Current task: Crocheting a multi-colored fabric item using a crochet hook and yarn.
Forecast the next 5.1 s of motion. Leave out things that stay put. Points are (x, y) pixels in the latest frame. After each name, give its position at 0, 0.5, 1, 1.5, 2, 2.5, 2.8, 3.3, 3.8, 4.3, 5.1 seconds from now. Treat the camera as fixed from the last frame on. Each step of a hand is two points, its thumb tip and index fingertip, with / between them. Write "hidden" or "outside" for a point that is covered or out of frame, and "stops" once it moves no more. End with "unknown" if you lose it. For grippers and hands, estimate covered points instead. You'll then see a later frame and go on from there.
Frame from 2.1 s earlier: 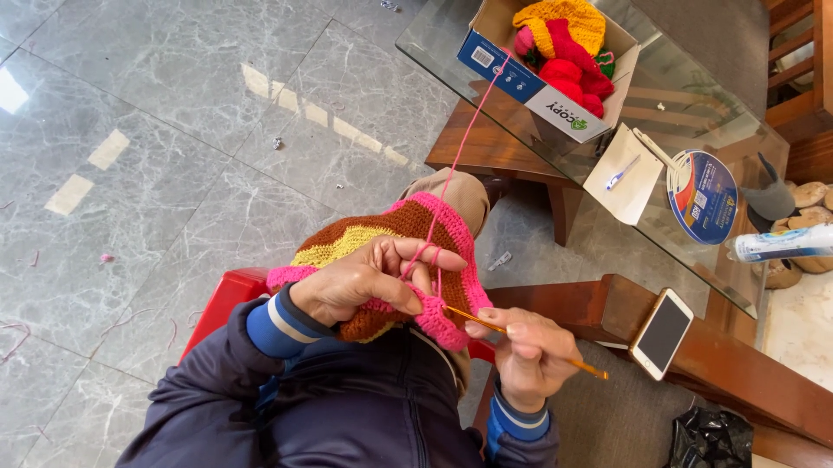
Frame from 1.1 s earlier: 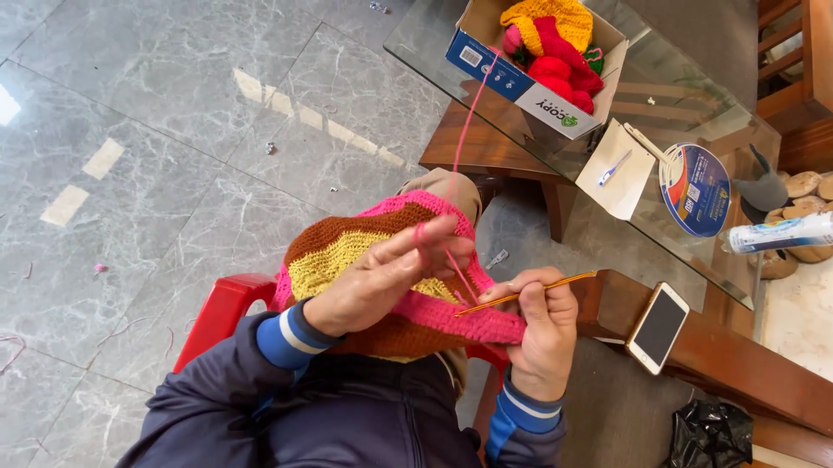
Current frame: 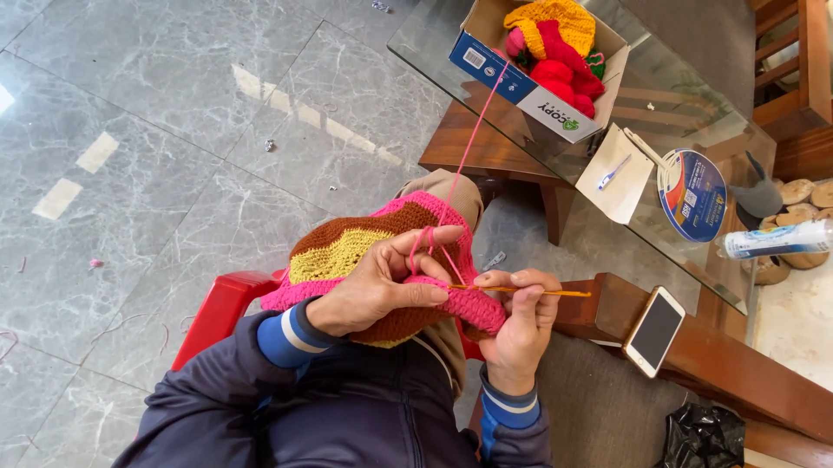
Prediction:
orange crochet hook: (518, 290) (533, 313) (504, 341) (493, 303) (489, 319) (471, 323) (469, 318) (522, 307) (524, 322) (511, 326) (480, 307)
pink, brown and yellow crocheted piece: (371, 254) (374, 254) (370, 248) (370, 254) (411, 281) (375, 258) (369, 251) (374, 246) (408, 281) (415, 284) (370, 254)
pink yarn strand: (453, 189) (456, 188) (442, 187) (461, 184) (435, 182) (456, 181) (459, 185) (449, 184) (411, 160) (440, 161) (466, 179)
left hand: (449, 300)/(459, 227) (450, 292)/(458, 237) (440, 282)/(443, 256) (451, 303)/(453, 225) (391, 257)/(373, 280) (452, 304)/(429, 215) (445, 317)/(449, 221) (444, 300)/(457, 251) (427, 256)/(403, 252) (440, 266)/(420, 253) (451, 306)/(459, 238)
right hand: (543, 289)/(519, 283) (535, 307)/(522, 302) (493, 336)/(494, 318) (497, 306)/(486, 294) (495, 311)/(475, 313) (464, 317)/(465, 301) (462, 328)/(461, 307) (525, 309)/(511, 302) (539, 318)/(515, 318) (528, 315)/(503, 319) (475, 320)/(473, 302)

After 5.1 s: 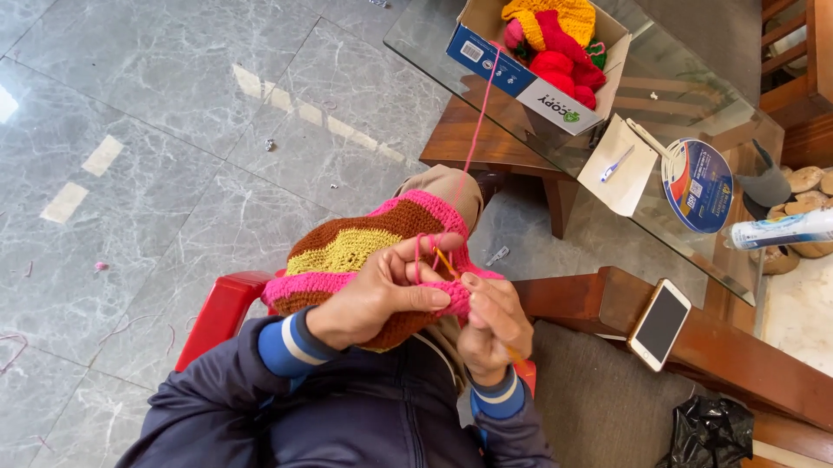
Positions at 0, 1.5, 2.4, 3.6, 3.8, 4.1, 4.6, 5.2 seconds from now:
orange crochet hook: (479, 306) (496, 305) (539, 299) (493, 329) (463, 310) (526, 332) (533, 313) (476, 316)
pink yarn strand: (463, 175) (439, 184) (436, 177) (444, 182) (452, 180) (437, 181) (455, 178) (455, 181)
left hand: (450, 304)/(457, 235) (451, 309)/(459, 271) (455, 302)/(465, 238) (447, 292)/(448, 258) (436, 278)/(443, 233) (429, 282)/(426, 286) (452, 303)/(436, 205) (449, 308)/(439, 209)
right hand: (474, 318)/(472, 300) (503, 300)/(487, 297) (524, 293)/(512, 284) (483, 326)/(478, 318) (454, 312)/(457, 303) (529, 334)/(521, 317) (540, 313)/(522, 307) (472, 332)/(464, 304)

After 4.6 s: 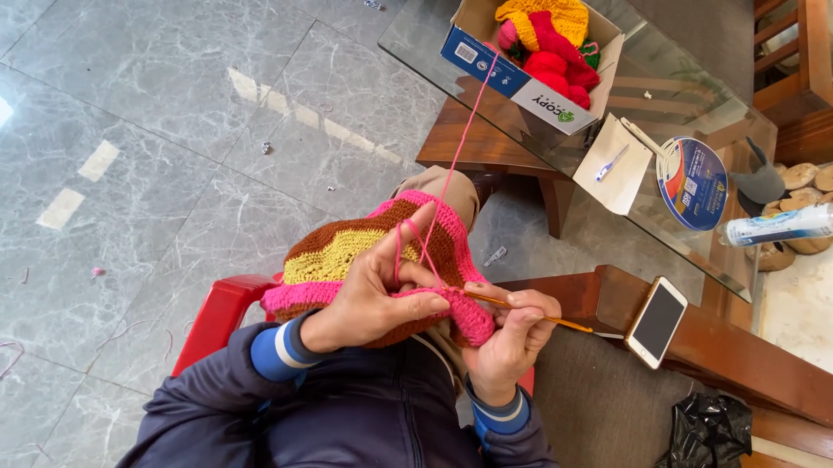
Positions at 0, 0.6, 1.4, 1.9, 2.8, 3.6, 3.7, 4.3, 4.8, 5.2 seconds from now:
orange crochet hook: (527, 312) (470, 316) (517, 300) (492, 291) (517, 341) (568, 352) (568, 339) (526, 311) stops
left hand: (446, 303)/(429, 207) (443, 309)/(433, 210) (428, 296)/(447, 238) (450, 293)/(412, 200) (426, 309)/(448, 224) (428, 308)/(437, 211) (435, 302)/(437, 214) (437, 282)/(448, 262) (437, 284)/(447, 270) (437, 284)/(445, 270)
right hand: (533, 312)/(516, 307) (466, 332)/(458, 304) (525, 303)/(503, 300) (497, 289)/(485, 283) (520, 346)/(511, 326) (579, 367)/(559, 345) (573, 347)/(565, 323) (525, 305)/(512, 295) (519, 306)/(508, 293) (516, 305)/(505, 292)

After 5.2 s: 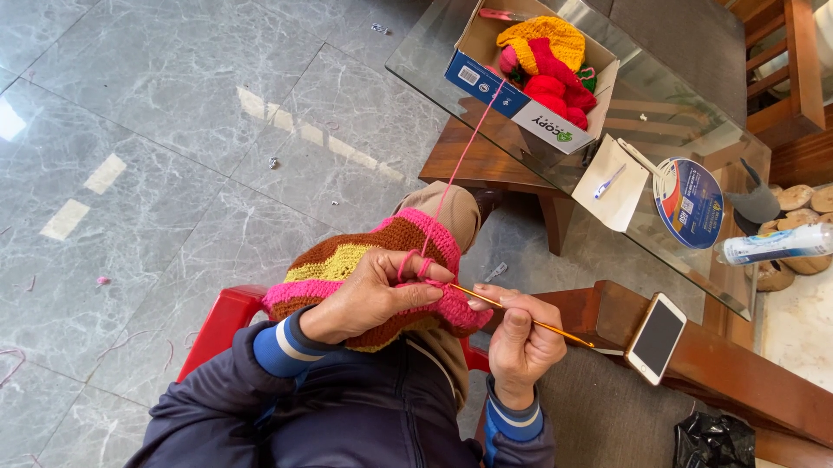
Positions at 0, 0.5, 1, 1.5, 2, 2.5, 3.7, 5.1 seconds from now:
orange crochet hook: (522, 316) (505, 316) (498, 300) (497, 303) (497, 326) (502, 325) (509, 312) (480, 311)
left hand: (440, 292)/(449, 279) (445, 295)/(453, 273) (441, 283)/(449, 253) (437, 276)/(433, 257) (437, 272)/(442, 258) (438, 276)/(444, 265) (442, 285)/(446, 273) (433, 280)/(434, 249)
right hand: (518, 311)/(507, 300) (505, 313)/(495, 302) (500, 300)/(488, 287) (499, 303)/(490, 287) (495, 328)/(491, 312) (500, 325)/(495, 311) (514, 311)/(501, 301) (474, 308)/(463, 295)

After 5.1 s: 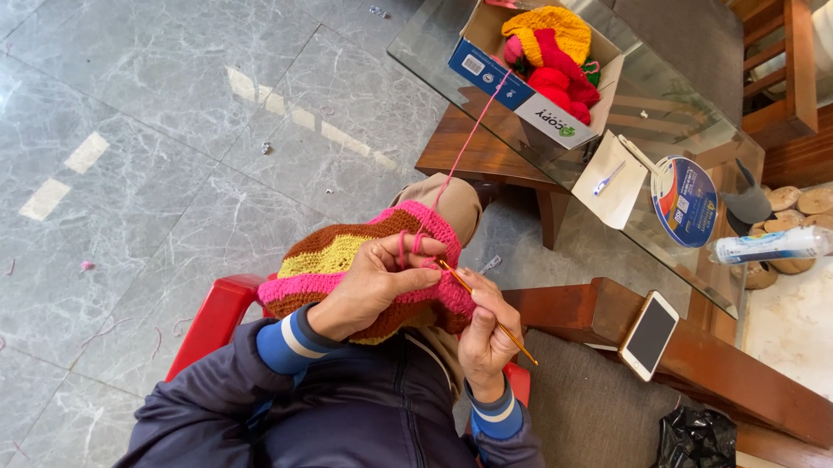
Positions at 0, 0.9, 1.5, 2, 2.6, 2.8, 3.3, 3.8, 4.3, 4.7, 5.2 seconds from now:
orange crochet hook: (488, 312) (498, 310) (515, 326) (473, 350) (487, 343) (493, 342) (486, 349) (474, 322) (522, 313) (512, 334) (502, 327)
pink, brown and yellow crocheted piece: (358, 257) (357, 267) (361, 264) (360, 262) (356, 265) (359, 263) (359, 262) (359, 258) (405, 298) (362, 266) (362, 268)
pink yarn strand: (445, 182) (447, 194) (449, 194) (446, 190) (451, 190) (445, 191) (447, 190) (444, 183) (448, 182) (478, 175) (467, 173)
left hand: (439, 278)/(440, 247) (438, 306)/(446, 288) (441, 311)/(449, 292) (438, 302)/(442, 284) (433, 302)/(435, 282) (435, 300)/(437, 283) (439, 304)/(440, 283) (438, 299)/(438, 234) (393, 290)/(419, 232) (459, 292)/(395, 195) (458, 316)/(412, 206)
right hand: (483, 309)/(471, 295) (510, 308)/(490, 308) (521, 327)/(502, 319) (464, 349)/(465, 332) (486, 346)/(476, 331) (492, 342)/(482, 328) (475, 344)/(468, 330) (467, 320)/(463, 303) (526, 314)/(513, 304) (505, 324)/(503, 308) (493, 320)/(484, 308)

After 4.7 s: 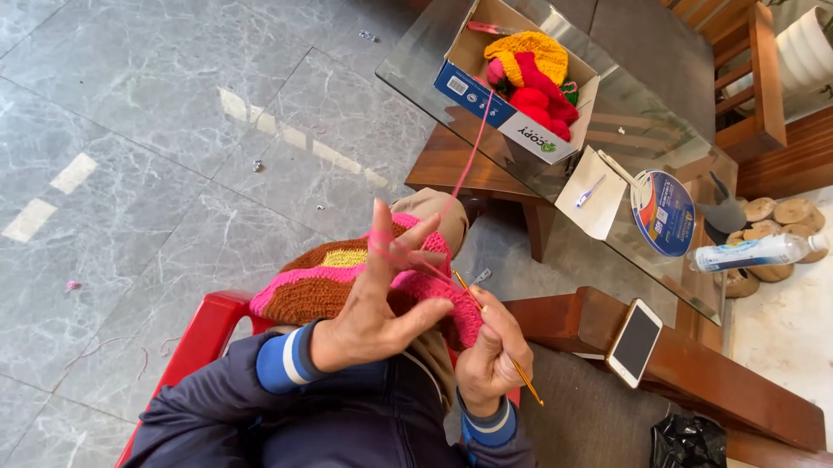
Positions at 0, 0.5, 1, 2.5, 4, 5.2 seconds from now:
orange crochet hook: (498, 338) (489, 331) (481, 330) (510, 351) (504, 306) (471, 322)
pink yarn strand: (459, 185) (451, 183) (444, 195) (441, 200) (430, 199) (440, 197)
left hand: (445, 297)/(381, 204) (446, 321)/(399, 216) (438, 330)/(428, 228) (420, 328)/(450, 247) (429, 318)/(444, 246) (439, 319)/(444, 280)
right hand: (492, 328)/(489, 313) (479, 325)/(470, 314) (476, 332)/(475, 325) (506, 354)/(499, 337) (517, 300)/(498, 300) (469, 319)/(463, 306)

